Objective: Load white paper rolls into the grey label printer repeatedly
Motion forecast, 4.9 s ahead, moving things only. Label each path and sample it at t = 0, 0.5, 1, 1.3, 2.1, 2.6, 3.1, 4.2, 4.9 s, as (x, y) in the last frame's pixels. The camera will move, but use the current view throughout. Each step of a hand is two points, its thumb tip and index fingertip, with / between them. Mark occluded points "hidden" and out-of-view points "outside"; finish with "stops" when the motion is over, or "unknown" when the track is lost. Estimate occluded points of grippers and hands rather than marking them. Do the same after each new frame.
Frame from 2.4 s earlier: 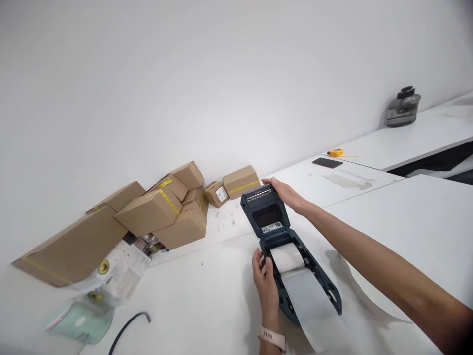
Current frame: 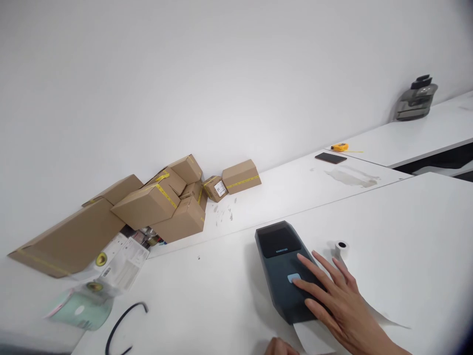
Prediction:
grey label printer: (288, 271) (291, 270) (291, 269) (292, 271) (291, 269) (288, 262) (285, 256) (285, 254) (281, 256)
right hand: (305, 296)/(292, 281) (317, 289)/(302, 269) (328, 296)/(320, 265) (327, 295)/(315, 266) (325, 283)/(314, 257) (283, 209)/(275, 194) (265, 178)/(263, 174) (266, 215)/(263, 214) (303, 268)/(275, 251)

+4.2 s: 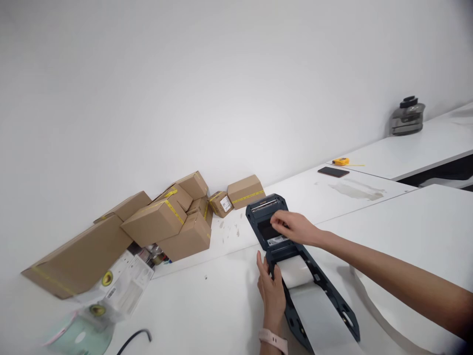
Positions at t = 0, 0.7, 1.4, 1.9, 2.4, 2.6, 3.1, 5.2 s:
grey label printer: (297, 272) (293, 274) (298, 270) (298, 272) (298, 275) (297, 272) (297, 274) (307, 282)
large white paper roll: (294, 272) (301, 271) (315, 230) (316, 237) stops
small white paper roll: (356, 264) (356, 264) (356, 264) (356, 264) (307, 266) (296, 275) hidden hidden
left hand: (274, 264)/(258, 251) (272, 264)/(256, 252) (272, 264)/(256, 253) (272, 263)/(257, 252) (273, 265)/(259, 252) (276, 265)/(264, 252) (280, 274)/(269, 256) unknown
right hand: (275, 229)/(272, 229) (318, 285)/(287, 267) (319, 235)/(306, 220) (350, 247)/(332, 236) (317, 274)/(301, 260) (299, 284)/(293, 277) unknown

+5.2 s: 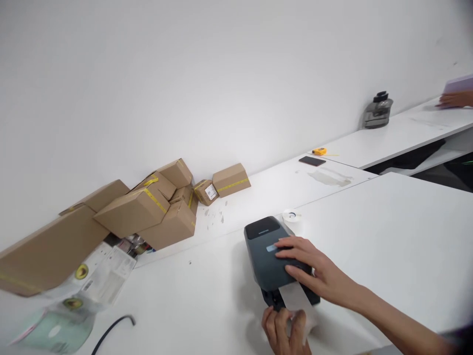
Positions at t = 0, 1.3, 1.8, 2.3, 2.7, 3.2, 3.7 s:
right hand: (288, 265)/(276, 255) (316, 293)/(296, 268) (312, 291)/(295, 271) (290, 281)/(280, 273) (318, 273)/(305, 249) (271, 207)/(270, 190) (272, 234)/(267, 237)

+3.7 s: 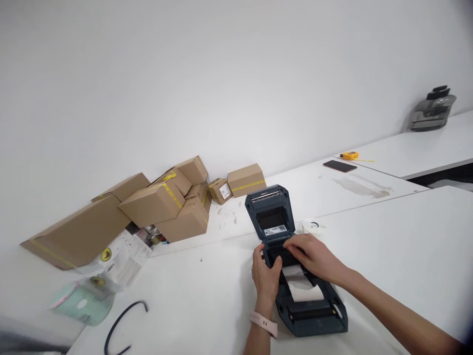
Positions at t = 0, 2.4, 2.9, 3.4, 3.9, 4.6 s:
large white paper roll: (314, 229) (315, 235) (292, 264) (289, 267) (289, 266) hidden
right hand: (293, 244)/(286, 246) (323, 244)/(301, 232) (306, 283)/(284, 260) (294, 285)/(278, 259) (294, 283)/(273, 255) unknown

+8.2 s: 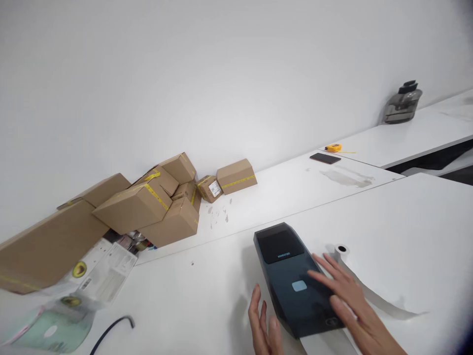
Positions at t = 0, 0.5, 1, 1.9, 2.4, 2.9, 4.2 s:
grey label printer: (294, 278) (295, 276) (290, 262) (285, 258) (279, 258) (288, 258) (288, 262)
large white paper roll: hidden hidden (285, 260) (282, 258) (288, 264) (320, 232) hidden
small white paper roll: (341, 253) (341, 253) (341, 253) (341, 253) (341, 253) (341, 253) (285, 261)
left hand: (263, 311)/(258, 290) (268, 306)/(262, 281) (256, 241)/(251, 233) (263, 253)/(251, 240) (261, 252)/(249, 241) (262, 251)/(249, 241) (263, 254)/(263, 246)
right hand: (327, 294)/(310, 270) (340, 291)/(320, 262) (281, 190)/(270, 184) (284, 276)/(266, 249) (304, 282)/(277, 257) (334, 244)/(305, 224) (289, 273)/(287, 262)

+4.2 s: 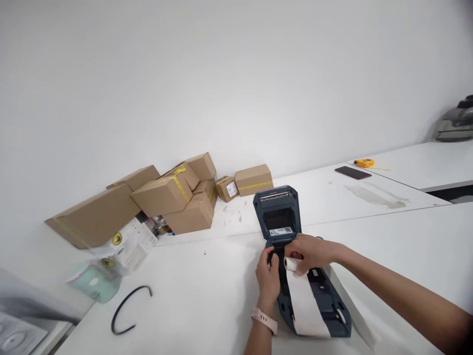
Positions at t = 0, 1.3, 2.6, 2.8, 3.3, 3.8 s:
grey label printer: (298, 266) (296, 263) (296, 263) (297, 263) (300, 272) (300, 280)
small white paper roll: (295, 264) (297, 275) (297, 273) (297, 273) (297, 273) hidden
left hand: (274, 254)/(274, 248) (311, 316)/(324, 321) (314, 341)/(331, 348) (316, 343)/(333, 350) outside unknown
right hand: (297, 275)/(296, 266) (299, 281)/(292, 273) (281, 242)/(281, 245) (280, 196)/(272, 196) (291, 219)/(282, 213) (326, 314)/(307, 290)

